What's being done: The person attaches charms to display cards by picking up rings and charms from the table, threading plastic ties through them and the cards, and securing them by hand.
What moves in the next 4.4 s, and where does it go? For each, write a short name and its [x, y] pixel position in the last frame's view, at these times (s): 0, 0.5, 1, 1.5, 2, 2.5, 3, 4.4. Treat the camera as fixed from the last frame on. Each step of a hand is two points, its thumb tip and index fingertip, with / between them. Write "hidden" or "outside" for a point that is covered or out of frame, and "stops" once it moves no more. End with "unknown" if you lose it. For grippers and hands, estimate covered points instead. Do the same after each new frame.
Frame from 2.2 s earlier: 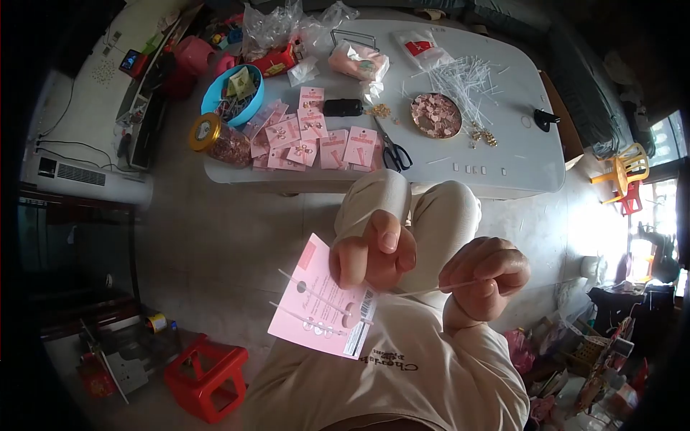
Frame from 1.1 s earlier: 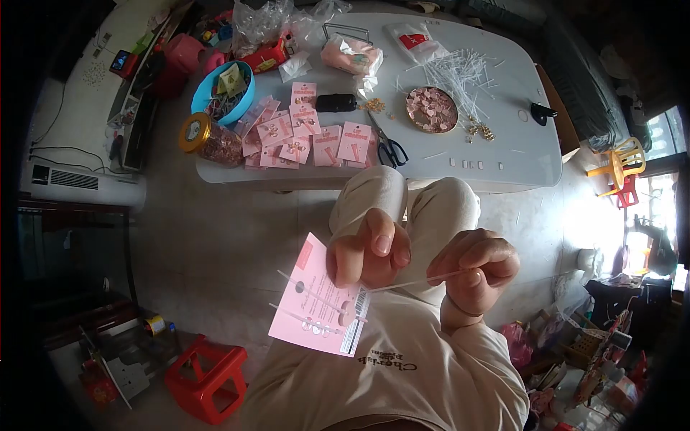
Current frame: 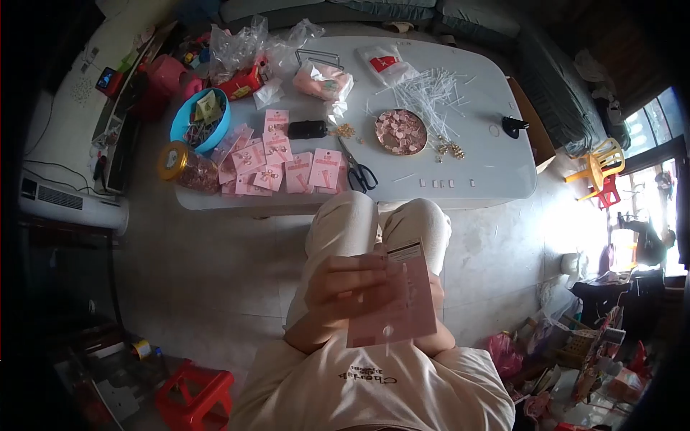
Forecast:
pink display card with charms: [392, 298] [392, 322] [292, 218] [297, 243] [303, 247] [313, 249] [316, 244] [345, 202]
left hand: [385, 286]/[384, 288] [376, 312]/[369, 315] [287, 227]/[284, 225] [288, 249]/[286, 241] [296, 254]/[296, 248] [304, 255]/[304, 250] [310, 252]/[309, 248] [331, 212]/[326, 194]
right hand: [382, 294]/[381, 290] [390, 324]/[386, 329] [416, 214]/[411, 216] [393, 156]/[393, 155] [359, 154]/[363, 156] [360, 148]/[363, 147] [390, 175]/[386, 168] [389, 316]/[409, 314]

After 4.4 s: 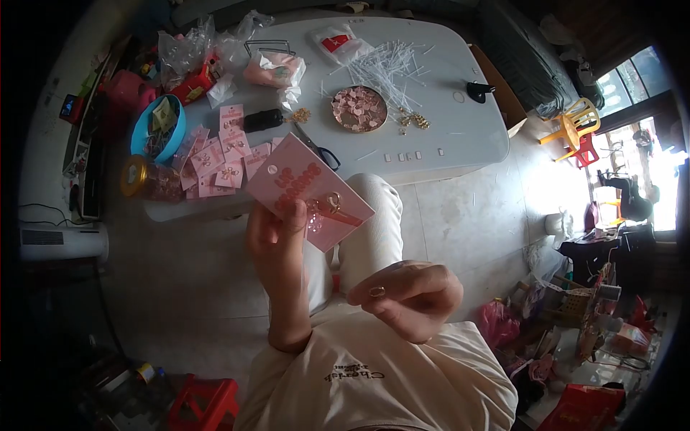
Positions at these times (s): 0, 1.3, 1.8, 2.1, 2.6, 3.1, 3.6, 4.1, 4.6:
pink display card with charms: [309, 193] [314, 186] [315, 188] [320, 192] [337, 203] [352, 248] [409, 323] [319, 247] [319, 229]
white plastic zip tie: [326, 254] [337, 253] [345, 263] [351, 265] [361, 249] [383, 285] [367, 285] [350, 285] [333, 300]
small gold ring: [376, 292] [360, 289] [370, 292] [367, 282] [348, 214] [345, 225] [341, 238] [336, 252] [333, 250]
left hand: [296, 206]/[289, 188] [308, 202]/[304, 194] [312, 203]/[307, 202] [319, 209]/[312, 204] [336, 231]/[321, 214] [347, 250]/[336, 237] [376, 317]/[368, 317] [325, 266]/[306, 254] [318, 265]/[294, 245]
right hand: [367, 306]/[387, 302] [360, 292]/[376, 294] [375, 306]/[393, 287] [367, 296]/[384, 279] [347, 238]/[353, 230] [367, 254]/[366, 245] [397, 298]/[392, 293] [394, 299]/[389, 301] [349, 312]/[341, 311]

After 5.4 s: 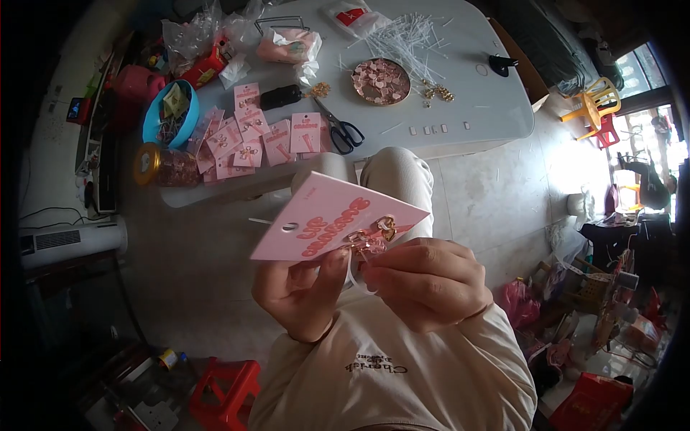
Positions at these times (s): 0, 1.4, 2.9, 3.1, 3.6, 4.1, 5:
pink display card with charms: [334, 220] [342, 249] [383, 286] [431, 299] [370, 285] [342, 227] [323, 236]
white plastic zip tie: [354, 281] [357, 288] hidden hidden [387, 308] [359, 264] [327, 264]
small gold ring: [355, 239] [361, 254] hidden hidden hidden [357, 232] [339, 242]
left hand: [339, 257]/[310, 239] [348, 266]/[313, 250] [367, 274]/[359, 268] [394, 298]/[396, 291] [378, 277]/[362, 270] [342, 249]/[318, 235] [324, 251]/[299, 242]
right hand: [378, 282]/[370, 276] [377, 286]/[369, 280] [400, 287]/[401, 281] [428, 288]/[429, 283] [395, 314]/[393, 316] [369, 292]/[367, 287] [353, 268]/[346, 264]

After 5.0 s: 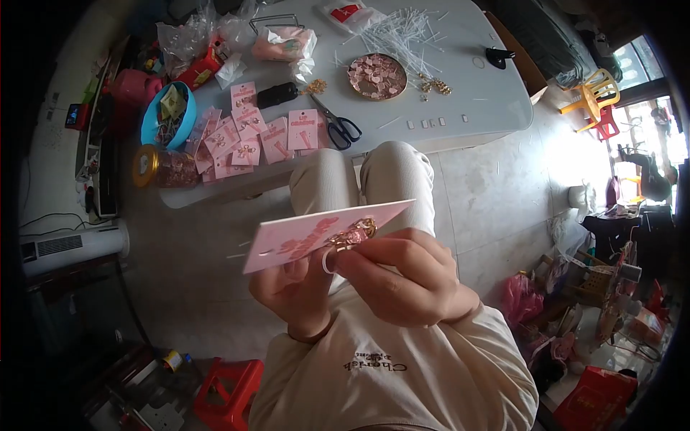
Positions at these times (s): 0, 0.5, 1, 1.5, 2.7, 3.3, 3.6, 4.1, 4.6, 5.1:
pink display card with charms: [321, 234] [323, 344] [351, 361] [353, 359] [384, 200] [338, 199] [325, 198] [322, 206] [325, 209] [311, 216]
white plastic zip tie: [326, 262] [352, 306] [376, 323] [405, 342] hidden hidden [367, 227] [360, 233] [358, 222] [347, 226]
small gold ring: [337, 240] hidden hidden hidden [392, 214] hidden hidden hidden hidden hidden
left hand: [323, 249]/[298, 240] [332, 340]/[316, 318] [340, 339]/[340, 340] [349, 341]/[352, 338] [392, 240]/[367, 199] [355, 227]/[364, 196] [344, 220]/[351, 193] [345, 235]/[352, 216] [350, 239]/[343, 203] [345, 242]/[327, 204]
right hand: [352, 265]/[345, 261] [400, 318]/[400, 344] [438, 334]/[454, 346] [401, 327]/[388, 321] [397, 217]/[396, 212] [389, 244]/[388, 239] [377, 238]/[379, 233] [367, 251]/[375, 249] [365, 231]/[371, 230] [363, 232]/[365, 230]

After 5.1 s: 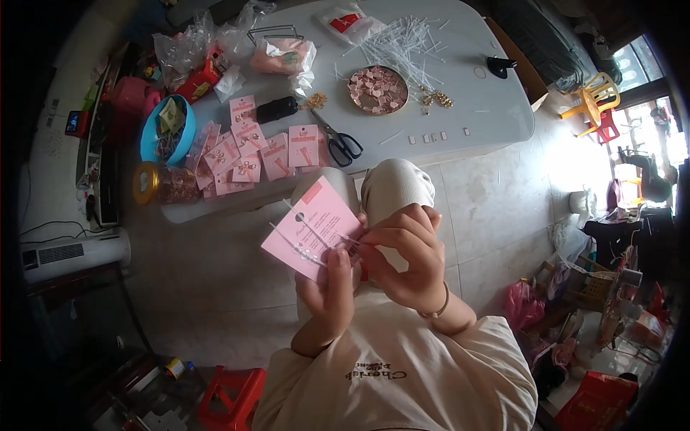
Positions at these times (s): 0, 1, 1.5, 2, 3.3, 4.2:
pink display card with charms: [313, 231] [347, 229] [354, 245] [361, 266] [348, 265] [235, 178]
white plastic zip tie: [349, 240] [355, 227] [357, 221] hidden [350, 244] hidden
left hand: [348, 257]/[328, 219] [352, 258]/[353, 242] [350, 267]/[353, 266] [371, 283]/[372, 279] [366, 274]/[360, 264] [258, 187]/[239, 190]
right hand: [365, 246]/[367, 245] [365, 232]/[367, 223] [368, 219]/[367, 212] [374, 246]/[372, 244] [365, 228]/[365, 227] [391, 197]/[389, 186]

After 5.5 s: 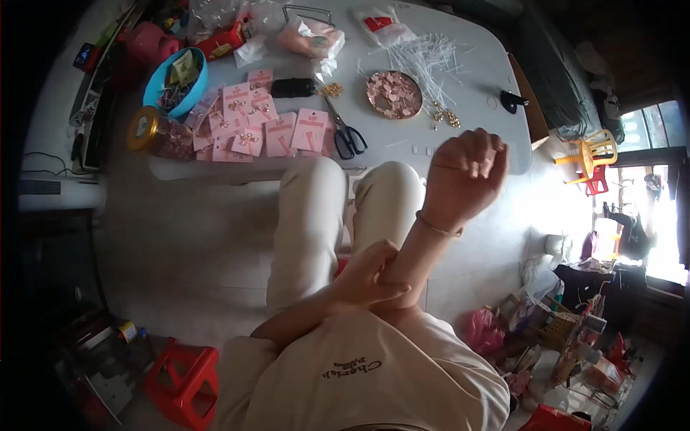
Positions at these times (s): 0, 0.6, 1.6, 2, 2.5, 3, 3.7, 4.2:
plain pink display card: [310, 129] [316, 138] [308, 215] [299, 230] [299, 225] [312, 198] [274, 283] [262, 302]
white plastic zip tie: hidden hidden hidden hidden [424, 103] [353, 176] [295, 247] [383, 275]
left hand: [403, 289]/[399, 272] [341, 262]/[343, 256] [309, 232]/[311, 222] [293, 241]/[296, 228] [295, 235]/[299, 221] [312, 209]/[321, 177] [282, 286]/[309, 293] [276, 294]/[294, 292]
right hand: [504, 151]/[503, 160] [316, 134]/[321, 114] [335, 169]/[330, 162] [424, 120]/[425, 120] [423, 103]/[425, 105] [373, 182]/[375, 179] [361, 265]/[363, 253] [438, 281]/[440, 269]

